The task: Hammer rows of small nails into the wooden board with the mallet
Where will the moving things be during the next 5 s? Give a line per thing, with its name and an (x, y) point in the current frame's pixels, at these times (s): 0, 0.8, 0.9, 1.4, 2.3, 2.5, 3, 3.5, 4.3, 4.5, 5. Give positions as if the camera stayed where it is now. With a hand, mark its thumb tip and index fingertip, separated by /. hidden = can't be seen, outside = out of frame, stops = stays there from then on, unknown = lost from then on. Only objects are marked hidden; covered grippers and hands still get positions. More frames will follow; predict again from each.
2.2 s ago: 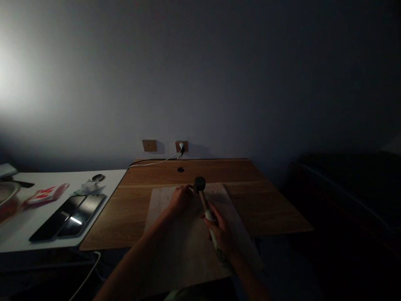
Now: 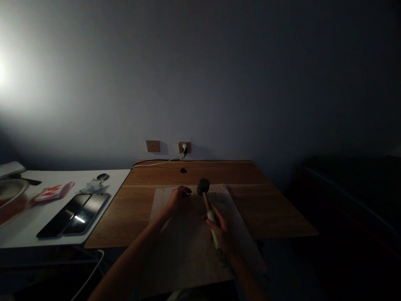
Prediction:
rubber mallet with wooden handle: (210, 213) (209, 213) (209, 213) (205, 213) (200, 214) (200, 214) (220, 209) stops
small metal nail: hidden hidden hidden hidden hidden hidden hidden hidden (210, 209) (211, 204) (186, 190)
left hand: (185, 197)/(191, 194) (183, 197)/(187, 195) (184, 196)/(188, 195) (184, 197)/(189, 196) (184, 197)/(188, 186) (184, 198)/(188, 187) (197, 210)/(205, 205) (204, 216)/(206, 216) (204, 215)/(207, 214) (204, 215)/(208, 213) (182, 194)/(187, 191)
right hand: (206, 218)/(208, 204) (207, 218)/(208, 204) (207, 218)/(207, 204) (202, 219)/(203, 204) (198, 221)/(198, 205) (198, 222)/(198, 205) (215, 211)/(218, 199) stops

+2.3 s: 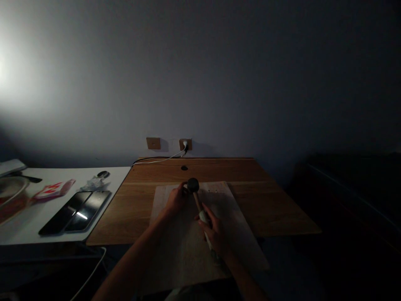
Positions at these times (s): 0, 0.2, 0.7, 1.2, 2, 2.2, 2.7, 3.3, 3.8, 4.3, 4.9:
rubber mallet with wooden handle: (202, 212) (202, 212) (222, 207) (223, 209) (222, 209) (223, 208) (222, 209) (220, 208) (198, 210) (194, 213) (194, 214)
small metal nail: hidden hidden hidden hidden (211, 206) (213, 202) (187, 188) (183, 192) stops
left hand: (185, 195)/(189, 184) (185, 195)/(189, 184) (198, 208)/(206, 203) (205, 214)/(207, 214) (205, 213)/(208, 212) (205, 213)/(210, 211) (183, 192)/(188, 189) (179, 195)/(184, 192) (178, 196)/(183, 194) (180, 196)/(183, 184) (179, 195)/(183, 185)
right hand: (199, 219)/(200, 203) (199, 220)/(199, 203) (217, 209)/(220, 197) (219, 209)/(220, 199) (219, 210)/(221, 197) (219, 210)/(222, 197) (218, 211)/(220, 199) (217, 211)/(220, 197) (194, 216)/(196, 201) (191, 220)/(191, 204) (191, 221)/(191, 204)

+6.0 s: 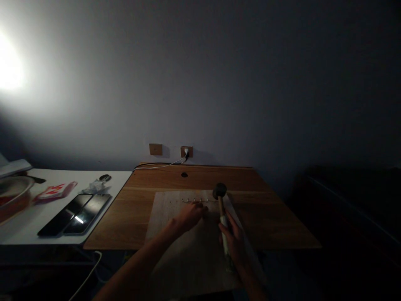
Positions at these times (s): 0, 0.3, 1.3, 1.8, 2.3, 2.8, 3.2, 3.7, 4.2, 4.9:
rubber mallet with wooden handle: (223, 219) (223, 219) (188, 219) (188, 220) (187, 221) (186, 222) (201, 217) (215, 215) (190, 219) (180, 221)
small metal nail: (206, 213) (178, 197) (176, 198) (176, 198) (176, 198) (175, 199) hidden hidden hidden hidden
small metal nail: hidden hidden hidden hidden hidden hidden hidden (202, 214) (171, 199) (168, 199)
left hand: (201, 211)/(205, 214) (174, 200)/(179, 199) (172, 202)/(177, 201) (174, 202)/(179, 193) (174, 202)/(178, 190) (174, 201)/(177, 191) (180, 203)/(184, 197) (197, 214)/(200, 216) (168, 202)/(173, 200) (168, 201)/(169, 192)
right hand: (220, 221)/(222, 208) (218, 222)/(219, 209) (183, 225)/(186, 209) (183, 226)/(186, 210) (182, 227)/(185, 211) (182, 228)/(184, 211) (195, 222)/(199, 206) (208, 220)/(212, 207) (183, 225)/(187, 209) (175, 229)/(175, 211)

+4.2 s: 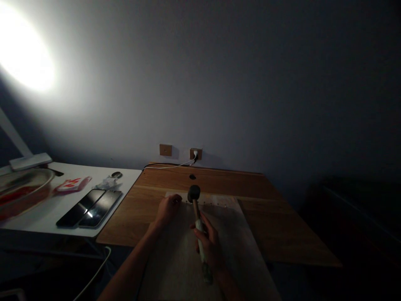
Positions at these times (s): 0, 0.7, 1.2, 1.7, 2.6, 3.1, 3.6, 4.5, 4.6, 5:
rubber mallet with wooden handle: (199, 222) (189, 224) (190, 223) (190, 223) (212, 248) (205, 250) stops
pale wooden board: (204, 244) (204, 244) (204, 244) (204, 244) (204, 244) (205, 243) (234, 240) (283, 241) (280, 240) (239, 241)
left hand: (177, 204)/(182, 202) (177, 203)/(178, 193) (178, 203)/(178, 192) (177, 203)/(178, 193) (177, 204)/(179, 192) (160, 231)/(163, 219) (196, 251)/(202, 241) (253, 255)/(253, 240) (252, 252)/(252, 238) (203, 236)/(208, 232)
right hand: (194, 227)/(197, 212) (186, 231)/(184, 213) (186, 230)/(186, 212) (186, 231)/(186, 213) (208, 243)/(208, 244) (233, 256)/(228, 250) (285, 270)/(273, 256) unknown

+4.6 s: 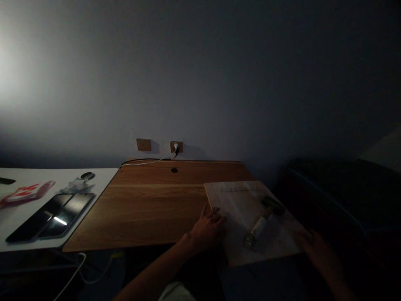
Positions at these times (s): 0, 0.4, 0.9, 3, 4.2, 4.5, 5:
pale wooden board: (252, 219) (217, 226) (180, 236) stops
left hand: (228, 233)/(228, 221) (182, 227)/(188, 222) (135, 230)/(143, 222) (162, 186)/(160, 192) (167, 187)/(166, 193) (170, 200)/(174, 199) (175, 187)/(178, 192)
right hand: (298, 230)/(307, 231) (273, 247)/(273, 237) (235, 227)/(231, 222) (191, 188)/(191, 188) (177, 197)/(178, 193) (177, 189)/(179, 187) (179, 175)/(185, 186)

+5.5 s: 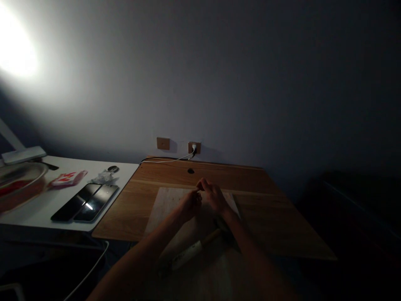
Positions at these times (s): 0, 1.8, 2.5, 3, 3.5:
rubber mallet with wooden handle: (201, 243) (201, 243) (201, 243) (201, 243) (210, 244)
pale wooden board: (196, 240) (152, 228) (179, 230) (205, 238) (207, 241)
right hand: (201, 178)/(199, 190) (197, 235)/(196, 224) (225, 234)/(223, 226) (257, 244)/(254, 238) (199, 244)/(197, 249)

